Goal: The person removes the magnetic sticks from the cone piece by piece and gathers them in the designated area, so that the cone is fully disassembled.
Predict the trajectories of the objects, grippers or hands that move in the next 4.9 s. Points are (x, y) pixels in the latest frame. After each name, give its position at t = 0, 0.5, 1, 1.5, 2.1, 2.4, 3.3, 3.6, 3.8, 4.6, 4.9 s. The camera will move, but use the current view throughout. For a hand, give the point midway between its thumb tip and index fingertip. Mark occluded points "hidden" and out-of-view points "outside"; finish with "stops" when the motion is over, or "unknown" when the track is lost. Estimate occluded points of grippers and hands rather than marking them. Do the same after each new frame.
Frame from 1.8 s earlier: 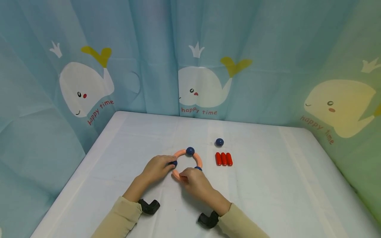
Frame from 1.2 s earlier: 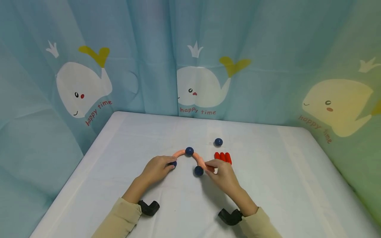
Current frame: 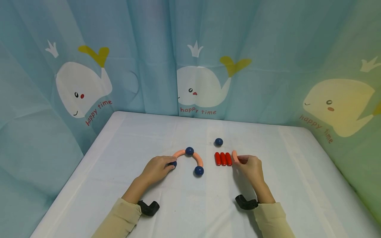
peach curved magnetic stick: (179, 153) (179, 153) (179, 154) (178, 156) (176, 164) (175, 166) stops
dark blue magnetic ball: (173, 163) (173, 163) (173, 166) (174, 169) (176, 180) (177, 178) (181, 178) (193, 175) (202, 165) (227, 142) (228, 142)
dark blue magnetic ball: (189, 151) (189, 151) (189, 152) (188, 154) (184, 158) stops
dark blue magnetic ball: (199, 171) (199, 171) (200, 171) (201, 172) (204, 170) (204, 171) (202, 164) stops
left hand: (183, 163) (183, 163) (184, 166) (184, 172) (187, 174) (185, 162) stops
right hand: (243, 160) (242, 162) (243, 155) (219, 161) (187, 177) (183, 180) (187, 178) (198, 176) (208, 165) (234, 142) (235, 142)

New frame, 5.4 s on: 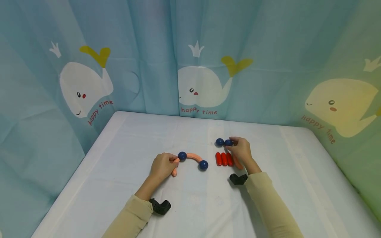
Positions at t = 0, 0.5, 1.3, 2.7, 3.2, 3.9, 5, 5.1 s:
peach curved magnetic stick: (175, 168) (175, 168) (174, 169) (180, 173) (180, 174) (193, 177) (245, 159) (244, 160)
peach curved magnetic stick: (194, 157) (194, 157) (194, 157) (186, 152) stops
dark blue magnetic ball: (204, 165) (204, 165) (204, 165) (197, 152) stops
left hand: (186, 161) (186, 161) (193, 156) (189, 160) stops
right hand: (235, 143) (237, 143) (231, 149) (188, 173) (188, 176) (202, 178) (252, 161) (252, 161)

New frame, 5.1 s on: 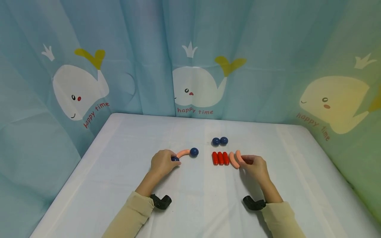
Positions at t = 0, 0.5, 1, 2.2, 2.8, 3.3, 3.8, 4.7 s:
peach curved magnetic stick: (183, 153) (183, 153) (183, 153) (184, 160) stops
dark blue magnetic ball: (175, 159) (175, 159) (175, 160) (185, 173) (189, 172) (191, 172) (212, 158) (234, 142)
dark blue magnetic ball: (194, 152) (194, 152) (194, 152) (191, 152) (188, 152) (186, 152) stops
left hand: (186, 160) (186, 160) (186, 160) (192, 166) (194, 169) stops
right hand: (248, 160) (247, 160) (246, 160) (219, 164) (196, 172) (197, 172) (219, 157) (241, 141)

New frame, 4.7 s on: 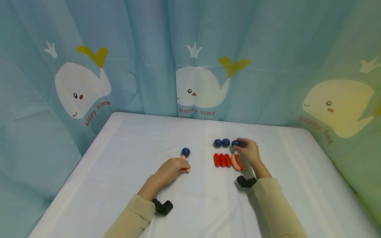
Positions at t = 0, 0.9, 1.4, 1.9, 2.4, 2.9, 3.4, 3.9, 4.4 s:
peach curved magnetic stick: (185, 163) (184, 164) (187, 168) (192, 173) (190, 172) (193, 174) (231, 163) (250, 162) (247, 162)
dark blue magnetic ball: (186, 152) (185, 152) (186, 156) (188, 158) (187, 159) (187, 156) (197, 151) (204, 145) (206, 142)
left hand: (196, 172) (196, 172) (198, 175) (200, 167) (196, 155) (198, 155) (208, 150) (214, 144) (217, 141)
right hand: (243, 143) (244, 145) (238, 148) (211, 164) (199, 175) (204, 176) (240, 165) (258, 163) (258, 163)

